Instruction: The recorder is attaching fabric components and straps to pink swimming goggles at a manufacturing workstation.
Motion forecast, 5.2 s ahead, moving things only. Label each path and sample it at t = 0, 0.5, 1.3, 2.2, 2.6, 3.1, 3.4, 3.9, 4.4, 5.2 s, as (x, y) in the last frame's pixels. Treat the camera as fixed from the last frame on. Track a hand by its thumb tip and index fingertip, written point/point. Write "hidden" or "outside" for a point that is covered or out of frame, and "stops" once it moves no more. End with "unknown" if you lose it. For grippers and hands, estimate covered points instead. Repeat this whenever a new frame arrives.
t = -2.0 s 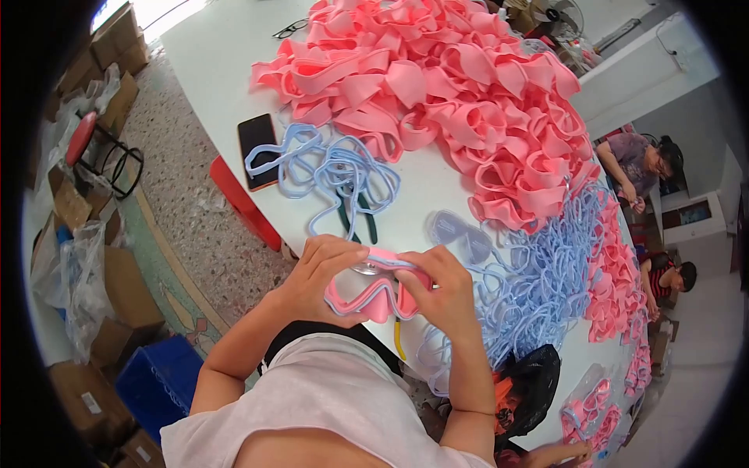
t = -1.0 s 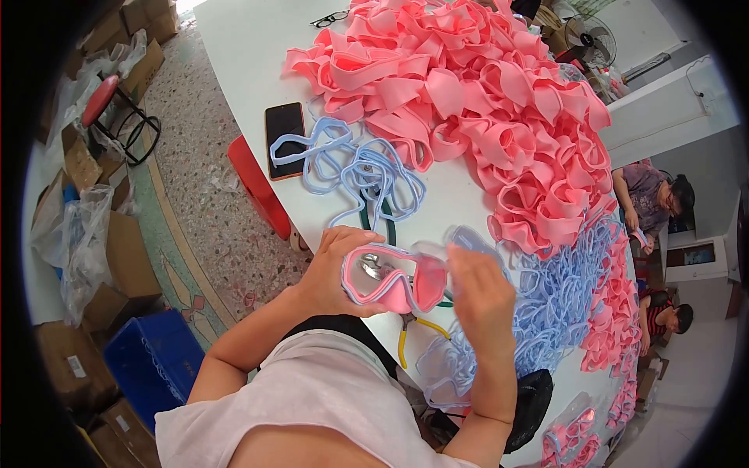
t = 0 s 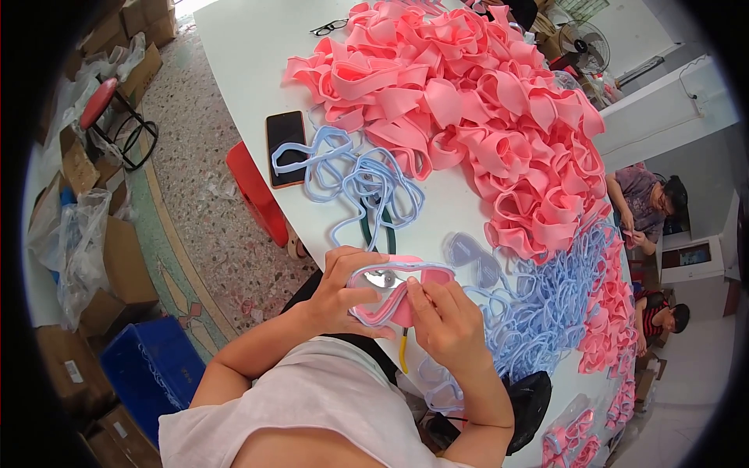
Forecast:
pink swimming goggles with blue rim: (398, 290) (397, 312) (398, 279) (409, 270) (414, 259) (410, 257) (400, 272) (398, 278) (400, 285) (389, 272)
clear goggle lens: (401, 282) (398, 300) (400, 270) (411, 261) (416, 251) (413, 249) (402, 260) (401, 268) (402, 272) (393, 262)
left hand: (393, 334)/(375, 294) (381, 340)/(371, 313) (389, 280)/(393, 262) (380, 259)/(392, 224) (379, 247)/(382, 213) (380, 254)/(384, 211) (375, 292)/(393, 252) (375, 296)/(385, 254) (382, 301)/(384, 261) (375, 293)/(358, 249)
right hand: (422, 306)/(416, 278) (414, 306)/(412, 283) (423, 275)/(426, 264) (435, 270)/(440, 253) (445, 278)/(457, 267) (446, 271)/(457, 260) (444, 283)/(448, 268) (435, 316)/(440, 304) (442, 285)/(441, 269) (541, 262)/(553, 252)

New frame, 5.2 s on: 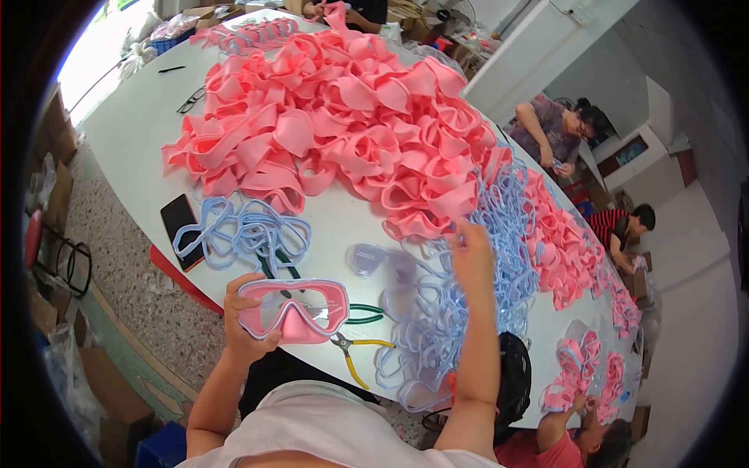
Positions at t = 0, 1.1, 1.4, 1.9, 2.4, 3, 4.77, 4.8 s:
pink swimming goggles with blue rim: (293, 310) (239, 314) (246, 317) (255, 322) (257, 319) (258, 316) (287, 321) (288, 315)
light blue plastic goggle frame: hidden hidden (480, 180) (454, 201) (439, 198) (405, 192) (297, 325) (297, 324)
clear goggle lens: (293, 300) (237, 305) (245, 307) (254, 312) (254, 310) (255, 308) hidden hidden
left hand: (289, 333)/(258, 300) (237, 339)/(211, 310) (233, 340)/(211, 310) (248, 343)/(219, 315) unknown
right hand: (449, 239)/(457, 224) (523, 181)/(518, 176) (479, 187)/(484, 165) (469, 198)/(471, 182) (454, 198)/(445, 177) (441, 193)/(435, 184) (315, 331)/(306, 311) (316, 327)/(307, 308)

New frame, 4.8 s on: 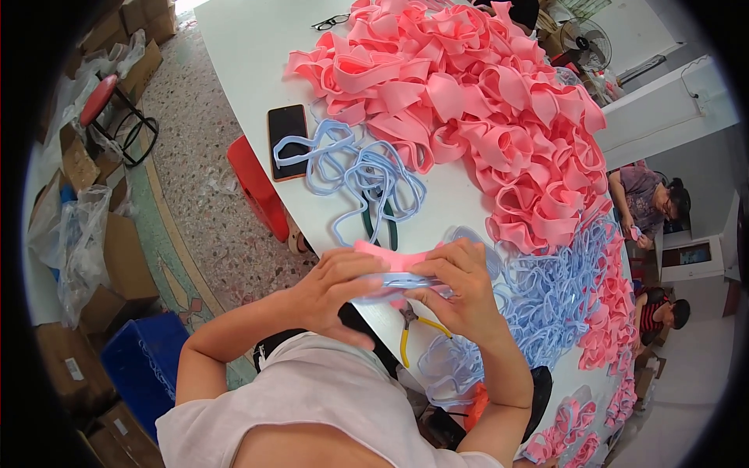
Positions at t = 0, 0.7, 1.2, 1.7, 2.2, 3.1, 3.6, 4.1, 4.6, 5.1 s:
pink swimming goggles with blue rim: (390, 269) (391, 276) (393, 268) (353, 244) (331, 243) (339, 247) (344, 249) (341, 240) (362, 235) (350, 213)
light blue plastic goggle frame: (396, 282) (391, 283) (393, 272) (351, 248) (329, 247) (337, 251) (342, 252) (341, 231) (364, 225) (351, 199)
green-handled pliers: hidden hidden hidden (407, 278) (439, 259) (420, 242) (425, 241) (450, 230) (453, 214) (463, 237)
left hand: (377, 320)/(383, 299) (375, 294)/(378, 272) (370, 279)/(374, 261) (329, 256)/(328, 238) (310, 258)/(308, 238) (328, 263)/(328, 242) (330, 262)/(332, 242) (324, 243)/(323, 225) (359, 244)/(355, 227) (326, 198)/(319, 191)
right hand: (412, 293)/(415, 271) (404, 298)/(405, 274) (404, 281)/(406, 261) (427, 293)/(426, 278) (467, 283)/(455, 253) (458, 227)/(460, 216) (465, 229)/(464, 216) (491, 218)/(493, 209) (486, 204)/(488, 193) (500, 258)/(486, 227)

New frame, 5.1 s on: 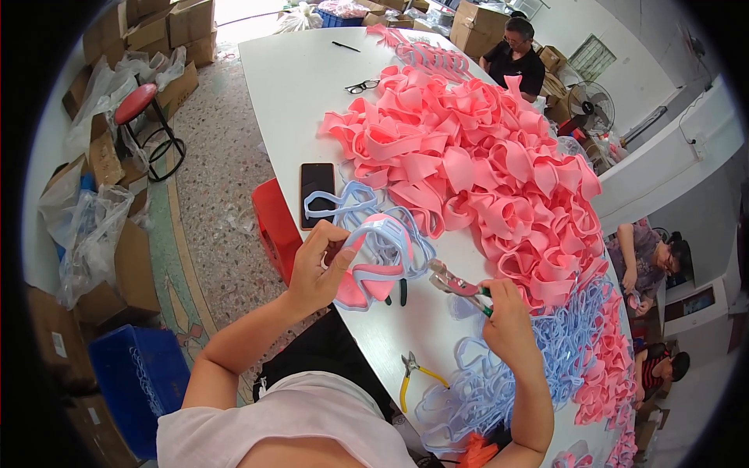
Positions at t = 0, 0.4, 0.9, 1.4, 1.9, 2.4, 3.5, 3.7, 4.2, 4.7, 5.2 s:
pink swimming goggles with blue rim: (372, 263) (382, 266) (398, 287) (401, 298) (400, 300) (410, 302) (426, 257) (417, 253) (430, 268) (437, 284) (434, 278)
light blue plastic goggle frame: (374, 252) (387, 253) (402, 276) (401, 298) (397, 305) (402, 297) (423, 252) (414, 250) (426, 264) (435, 282) (435, 273)
green-handled pliers: (466, 291) (441, 332) (433, 341) stops
clear goggle lens: (374, 252) (387, 252) (399, 281) hidden hidden hidden (426, 243) (416, 241) (427, 257) (436, 274) (433, 269)
left hand: (353, 248)/(348, 241) (365, 243)/(366, 236) (378, 274)/(377, 260) (407, 309)/(417, 280) (404, 315)/(411, 299) (408, 298)/(409, 288) (387, 252)/(389, 245) (389, 248)/(390, 240) (399, 264)/(399, 255) (408, 286)/(406, 273) (404, 281)/(400, 266)
right hand: (498, 312)/(486, 284) (465, 350)/(468, 339) (437, 315)/(451, 295) (419, 312)/(425, 294) (414, 317)/(419, 298) (417, 298)/(420, 282) (461, 304)/(475, 291) (454, 305)/(463, 292) (445, 298)/(455, 282) (450, 290)/(455, 300) (447, 292)/(452, 286)

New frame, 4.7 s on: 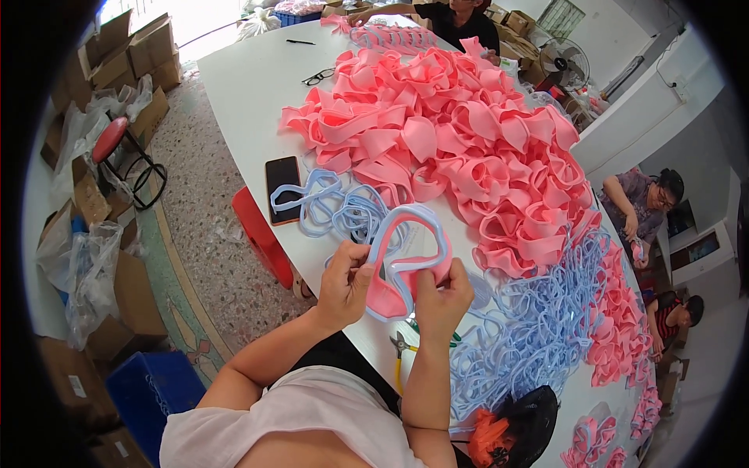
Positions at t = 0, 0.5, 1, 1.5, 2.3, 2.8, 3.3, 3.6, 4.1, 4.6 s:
pink swimming goggles with blue rim: (406, 260) (400, 254) (398, 249) (390, 252) (377, 240) (388, 251) (391, 251) (389, 262) (363, 244) (347, 240)
light blue plastic goggle frame: (404, 257) (401, 248) (398, 243) (390, 248) (393, 257) (394, 262) (395, 264) (395, 272) (369, 244) (354, 237)
green-handled pliers: (417, 325) (417, 325) (417, 325) (417, 325) (417, 325) (417, 325) (417, 325) (417, 325) (417, 325) (411, 308)
clear goggle lens: (404, 249) (399, 244) (396, 241) (382, 258) hidden hidden hidden hidden hidden hidden
left hand: (374, 266)/(371, 252) (372, 261)/(365, 246) (376, 262)/(366, 245) (360, 272)/(348, 252) (368, 269)/(376, 257) (368, 274)/(369, 254) (375, 274)/(379, 252) (376, 280)/(380, 262) (355, 256)/(353, 242) (337, 248)/(333, 235)
right hand: (422, 264)/(430, 273) (414, 266)/(421, 259) (415, 254)/(411, 252) (389, 289)/(394, 278) (394, 278)/(396, 263) (412, 283)/(425, 262) (406, 275)/(416, 260) (404, 282)/(414, 268) (415, 302)/(423, 273) (430, 321)/(431, 313)

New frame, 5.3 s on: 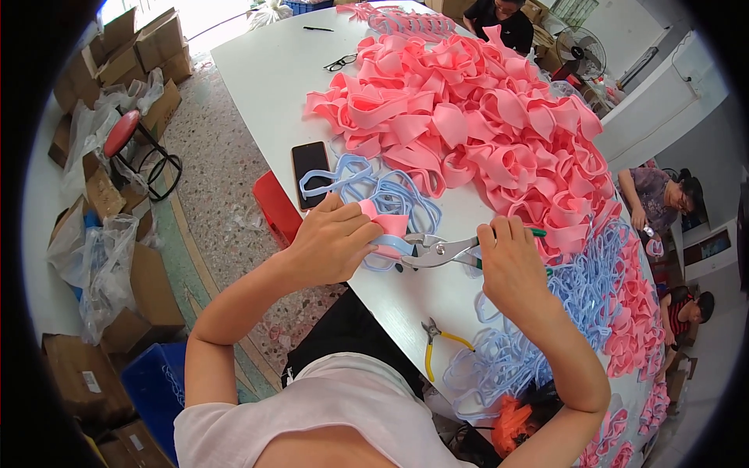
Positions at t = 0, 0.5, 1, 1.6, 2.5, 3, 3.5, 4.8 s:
pink swimming goggles with blue rim: (384, 232) (384, 238) (373, 221) (382, 220) (389, 231) (385, 232) (388, 242) (395, 237)
light blue plastic goggle frame: (391, 243) (387, 232) (378, 215) (385, 212) (395, 225) (383, 233) (384, 251) (383, 234)
green-handled pliers: (461, 250) (465, 244) (453, 237) (453, 247) (461, 235) (483, 248) (467, 247) (458, 241)
left hand: (373, 248)/(376, 235) (374, 243)/(374, 229) (365, 204)/(360, 198) (370, 213)/(362, 205) (385, 237)/(382, 222) (360, 230)/(356, 209) (382, 250)/(386, 234) (386, 228)/(383, 217)
right hand: (491, 253)/(488, 233) (491, 240)/(496, 237) (480, 272)/(474, 241) (476, 267)/(476, 251) (497, 237)/(495, 225) (512, 254)/(511, 241) (501, 229)/(500, 210) (488, 231)/(489, 227)

